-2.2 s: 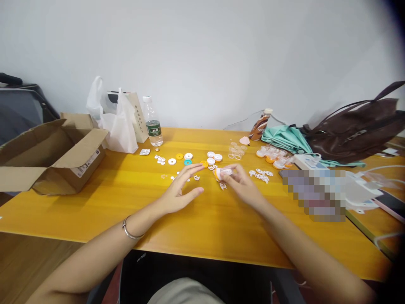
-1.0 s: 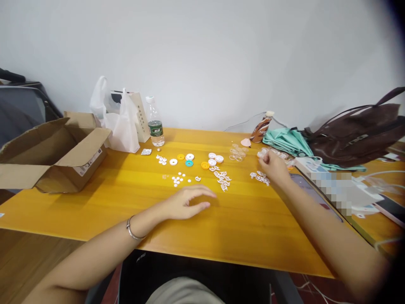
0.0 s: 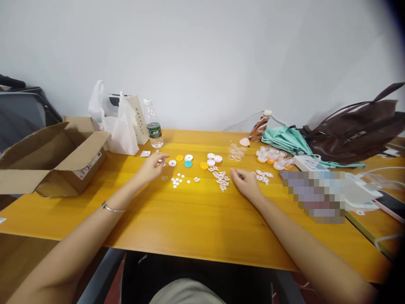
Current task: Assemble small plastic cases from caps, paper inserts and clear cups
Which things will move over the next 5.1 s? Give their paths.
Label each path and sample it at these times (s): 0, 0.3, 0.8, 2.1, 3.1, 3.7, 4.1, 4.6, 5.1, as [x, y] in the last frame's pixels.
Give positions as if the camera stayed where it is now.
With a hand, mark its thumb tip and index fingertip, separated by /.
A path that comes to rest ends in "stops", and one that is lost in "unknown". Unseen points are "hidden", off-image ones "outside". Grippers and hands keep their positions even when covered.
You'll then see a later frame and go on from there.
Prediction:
orange round cap: [180, 158] [180, 158] [180, 158] [182, 154] [197, 199] stops
left hand: [164, 162]/[170, 158] [156, 159]/[160, 159] [195, 197]/[199, 198] [186, 160]/[184, 153] [175, 174]/[175, 174] [166, 175]/[165, 178] [167, 176]/[167, 178] [197, 198]/[196, 199] [197, 201]/[197, 201]
right hand: [231, 171]/[241, 180] [231, 170]/[241, 179] [231, 170]/[240, 179] [231, 169]/[242, 178] [231, 169]/[241, 179] [230, 171]/[240, 181] [202, 204]/[200, 191] [199, 206]/[197, 199] [198, 207]/[198, 199]

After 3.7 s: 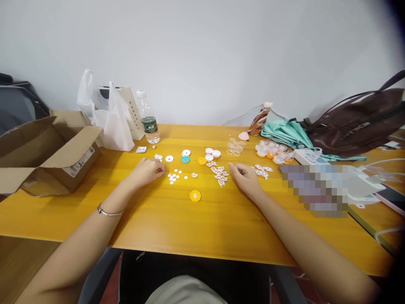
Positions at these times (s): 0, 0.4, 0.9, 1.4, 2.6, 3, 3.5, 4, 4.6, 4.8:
left hand: [163, 171]/[163, 174] [164, 172]/[164, 174] [195, 194]/[194, 195] [195, 197]/[195, 197] [193, 200]/[196, 195] [193, 199]/[197, 197] [193, 200]/[197, 197] [192, 200]/[197, 199] [169, 175]/[172, 175] [172, 177]/[175, 178]
right hand: [229, 166]/[240, 176] [200, 200]/[198, 187] [197, 202]/[196, 195] [197, 203]/[196, 195] [200, 200]/[197, 191] [201, 199]/[196, 196] [201, 199]/[196, 197] [200, 199]/[196, 199] [198, 205]/[198, 189] [197, 204]/[197, 190]

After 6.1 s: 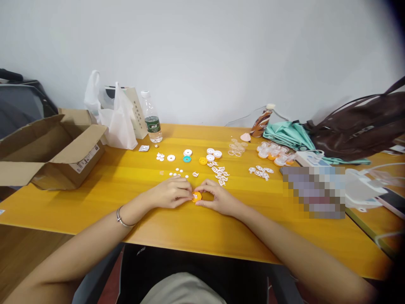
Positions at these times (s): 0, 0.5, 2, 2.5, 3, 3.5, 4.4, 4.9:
tiny white gear: hidden hidden [193, 179] [201, 189] [199, 196] hidden hidden hidden
left hand: [190, 199]/[195, 200] [175, 169]/[179, 167] [190, 180]/[193, 179] [198, 190]/[200, 189] [197, 204]/[196, 194] [197, 204]/[198, 194] [197, 198]/[204, 189] [198, 188]/[199, 185]
right hand: [197, 203]/[194, 195] [198, 204]/[193, 190] [205, 187]/[201, 182] [203, 191]/[202, 188] [204, 199]/[200, 201] [203, 202]/[199, 203] [199, 195]/[206, 186] [199, 195]/[204, 187]

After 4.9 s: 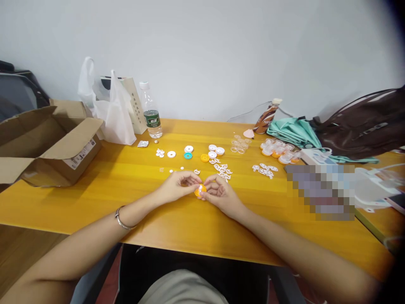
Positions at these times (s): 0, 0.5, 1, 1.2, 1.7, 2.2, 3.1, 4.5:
left hand: [200, 186]/[201, 184] [201, 185]/[200, 184] [197, 190]/[203, 194] [197, 189]/[201, 194] [196, 190]/[200, 193] [194, 191]/[201, 191] [196, 188]/[195, 190] [207, 159]/[205, 159]

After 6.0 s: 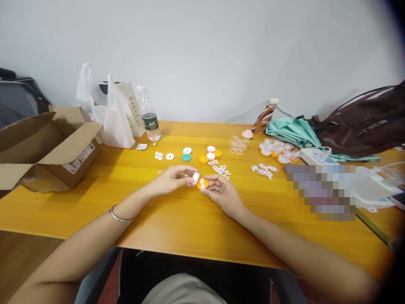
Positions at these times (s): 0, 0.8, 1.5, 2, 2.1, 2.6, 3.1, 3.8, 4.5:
orange round cap: [202, 184] [203, 185] [203, 187] [198, 193] [198, 193] hidden hidden hidden hidden
white round cap: [196, 178] [199, 184] [200, 187] [197, 191] [197, 192] [195, 193] stops
flat white patterned insert: hidden hidden hidden hidden hidden hidden hidden [241, 166] [202, 175]
left hand: [195, 182]/[199, 174] [203, 188]/[202, 186] [201, 190]/[205, 186] [199, 201]/[202, 194] [198, 200]/[201, 194] [199, 203]/[200, 192] [198, 197]/[197, 188] [192, 176]/[200, 175] [191, 173]/[191, 174]
right hand: [202, 190]/[204, 180] [200, 194]/[204, 181] [200, 194]/[204, 185] [201, 197]/[208, 185] [201, 198]/[206, 187] [264, 166]/[256, 162] [255, 171]/[250, 172] [239, 168]/[238, 165] [204, 175]/[204, 171]

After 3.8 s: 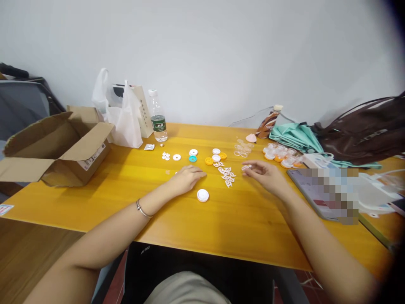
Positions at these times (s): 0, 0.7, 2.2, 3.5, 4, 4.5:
flat white cut-out insert: [201, 174] [200, 173] [208, 181] [206, 180] [205, 181] [207, 177]
flat white patterned insert: [246, 168] [210, 176] [210, 181] [208, 181] [207, 182] [209, 178]
left hand: [199, 177]/[206, 176] [199, 174]/[198, 175] [204, 184]/[213, 179] [207, 185]/[210, 177] stops
right hand: [245, 170]/[243, 167] [211, 176]/[211, 172] [212, 180]/[209, 175] [210, 181]/[211, 180] [209, 183]/[210, 181] [211, 182]/[212, 177]

